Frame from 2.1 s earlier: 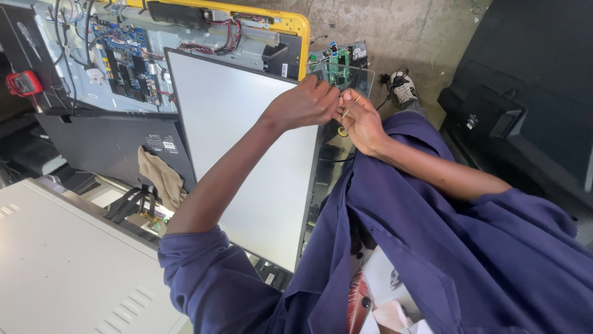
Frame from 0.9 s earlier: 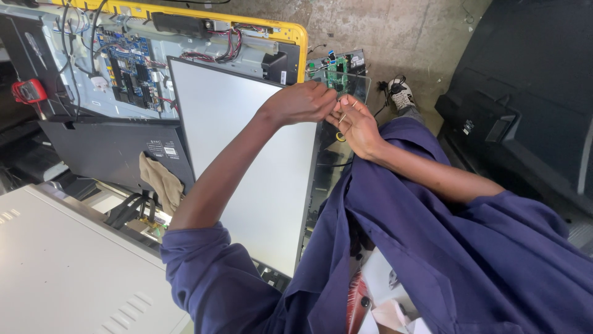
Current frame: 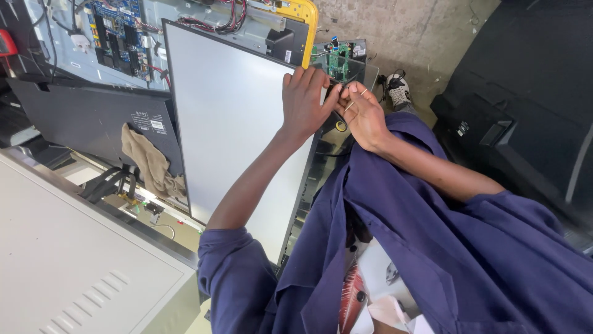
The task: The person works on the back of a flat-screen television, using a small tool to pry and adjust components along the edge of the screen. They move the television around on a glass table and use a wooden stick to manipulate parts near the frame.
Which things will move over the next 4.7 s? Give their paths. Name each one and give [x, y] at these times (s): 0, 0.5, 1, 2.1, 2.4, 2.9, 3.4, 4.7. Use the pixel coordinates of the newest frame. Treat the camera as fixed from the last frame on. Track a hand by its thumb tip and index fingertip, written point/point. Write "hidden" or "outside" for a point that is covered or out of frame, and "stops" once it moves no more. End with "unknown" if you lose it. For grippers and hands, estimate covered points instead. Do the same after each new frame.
flat-screen TV panel with white face and black frame: [241, 135] [241, 135] [241, 135] [241, 135] [241, 135] [241, 135] [232, 147] [236, 166]
thin wooden stick: [353, 100] [355, 96] [353, 94] [417, 43] [443, 11] [457, 3] hidden [328, 88]
small dark metal pry tool: [332, 85] hidden hidden [275, 83] [276, 81] [276, 82] [272, 87] [266, 84]
thin black adhesive strip: hidden [358, 66] [356, 67] [378, 55] outside hidden hidden hidden
left hand: [339, 84]/[325, 87] [333, 86]/[323, 84] [325, 83]/[321, 86] [267, 90]/[266, 96] [267, 89]/[267, 94] [270, 87]/[269, 95] [267, 88]/[267, 99] [272, 78]/[274, 87]
right hand: [353, 87]/[346, 96] [354, 85]/[347, 91] [352, 80]/[346, 91] [400, 31]/[402, 43] [398, 1]/[406, 2] outside [308, 77]/[333, 82] [308, 89]/[334, 92]

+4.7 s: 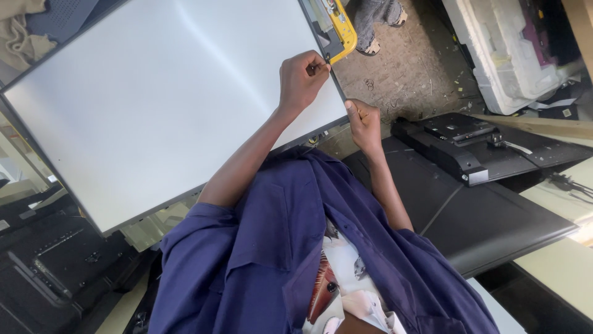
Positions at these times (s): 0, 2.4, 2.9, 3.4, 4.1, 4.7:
small dark metal pry tool: [320, 66] hidden hidden outside hidden hidden
left hand: [328, 67]/[324, 75] outside unknown
right hand: [348, 101]/[360, 120] [346, 111]/[351, 135] [347, 114]/[350, 137] [345, 113]/[356, 131] [346, 109]/[342, 117] [311, 30]/[302, 42]

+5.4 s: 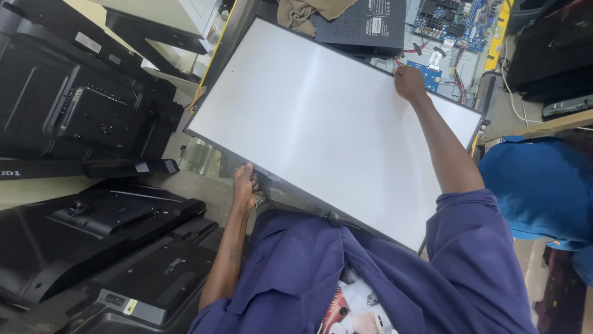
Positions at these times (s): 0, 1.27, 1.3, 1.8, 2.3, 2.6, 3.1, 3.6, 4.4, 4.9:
flat-screen TV panel with white face and black frame: [329, 130] [362, 109] [362, 109] [354, 97] [351, 140] [351, 140] [351, 140] [351, 140] [351, 140] [360, 135]
thin wooden stick: hidden hidden hidden hidden [435, 249] [422, 240] hidden hidden hidden [424, 237]
left hand: [250, 164]/[253, 171] [298, 29]/[296, 36] [297, 29]/[297, 35] [296, 32]/[290, 34] [317, 46]/[303, 58] [395, 185]/[390, 185] [414, 244]/[419, 246] [403, 223]/[412, 222] [405, 216]/[393, 212] [432, 200]/[432, 199]
right hand: [398, 69]/[396, 82] [448, 130]/[450, 141] [446, 131]/[448, 141] [451, 144]/[443, 138] [451, 251]/[433, 239] [426, 238]/[418, 241] [413, 233]/[405, 232] [385, 242]/[382, 240] [407, 239]/[404, 238] [422, 227]/[418, 231]

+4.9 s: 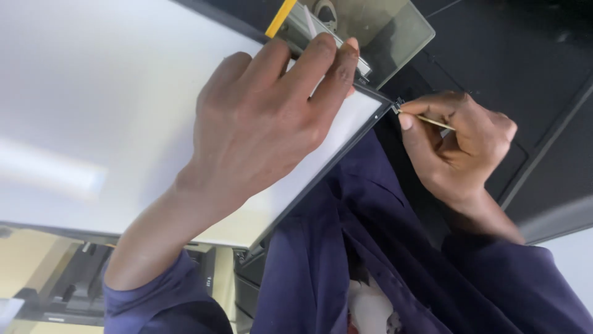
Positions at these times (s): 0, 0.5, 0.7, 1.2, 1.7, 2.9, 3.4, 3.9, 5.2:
flat-screen TV panel with white face and black frame: [130, 125] [118, 99] [113, 95] [118, 93] [119, 91] [111, 87] [110, 84] [112, 79] [150, 86]
thin wooden stick: [428, 120] [411, 108] [409, 106] [391, 95] [392, 94] [424, 114] [415, 110] [399, 100] [388, 111]
left hand: [342, 50]/[339, 53] [367, 55]/[307, 67] [367, 57]/[306, 68] [368, 53]/[305, 69] [366, 57]/[311, 67] [362, 62]/[312, 65] [363, 61]/[313, 64] [365, 66]/[314, 66] [367, 87]/[358, 101]
right hand: [401, 106]/[406, 111] [405, 91]/[399, 103] [409, 91]/[401, 102] [419, 90]/[400, 106] [407, 86]/[399, 103] [428, 111]/[422, 113] [420, 103]/[411, 106] [398, 95]/[397, 96] [374, 122]/[363, 104]

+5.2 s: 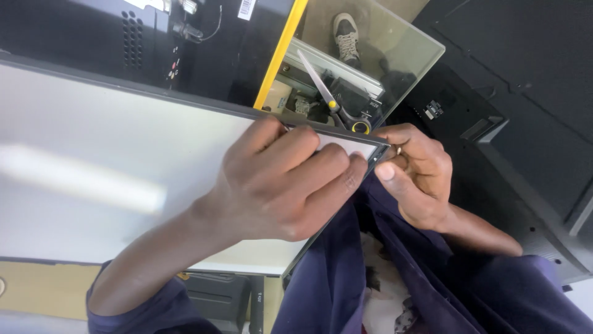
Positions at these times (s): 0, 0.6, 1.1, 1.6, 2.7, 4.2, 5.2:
flat-screen TV panel with white face and black frame: [148, 172] [112, 176] [95, 177] [92, 177] [52, 175] stops
thin wooden stick: [398, 151] [395, 159] [395, 165] [396, 164] outside outside outside
small dark metal pry tool: [288, 128] [299, 138] [300, 136] [301, 134] outside hidden hidden
left hand: [352, 151]/[349, 160] [378, 148]/[376, 150] [386, 149]/[376, 146] [376, 152]/[365, 150] outside outside outside
right hand: [383, 167]/[371, 144] [367, 169]/[367, 157] [363, 169]/[359, 150] [364, 169]/[362, 156] outside/[433, 306] outside outside

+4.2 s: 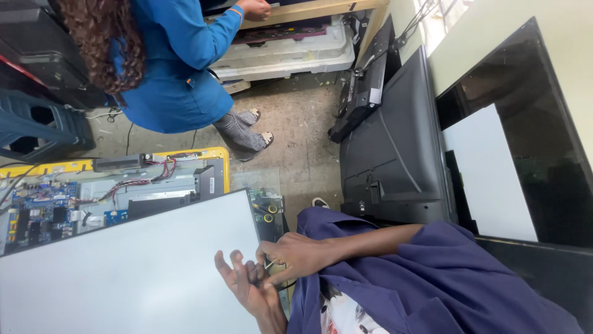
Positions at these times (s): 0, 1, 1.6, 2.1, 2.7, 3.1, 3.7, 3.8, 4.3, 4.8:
thin wooden stick: [271, 264] [268, 179] [292, 127] [280, 142] [283, 166] [281, 177] [277, 193] [275, 199] [265, 226] hidden
left hand: [243, 262]/[221, 255] [249, 173]/[257, 167] [292, 149]/[291, 142] [274, 161]/[274, 150] [266, 174]/[259, 157] [259, 169]/[264, 157] [228, 223]/[253, 220] [230, 222]/[259, 227] [240, 253]/[245, 244] [229, 289]/[252, 281]
right hand: [267, 284]/[263, 261] [262, 179]/[267, 179] [285, 127]/[297, 129] [269, 147]/[276, 146] [272, 176]/[278, 179] [266, 171]/[274, 177] [272, 212]/[270, 212] [271, 217]/[265, 212] [260, 240]/[271, 235] [268, 256]/[259, 267]

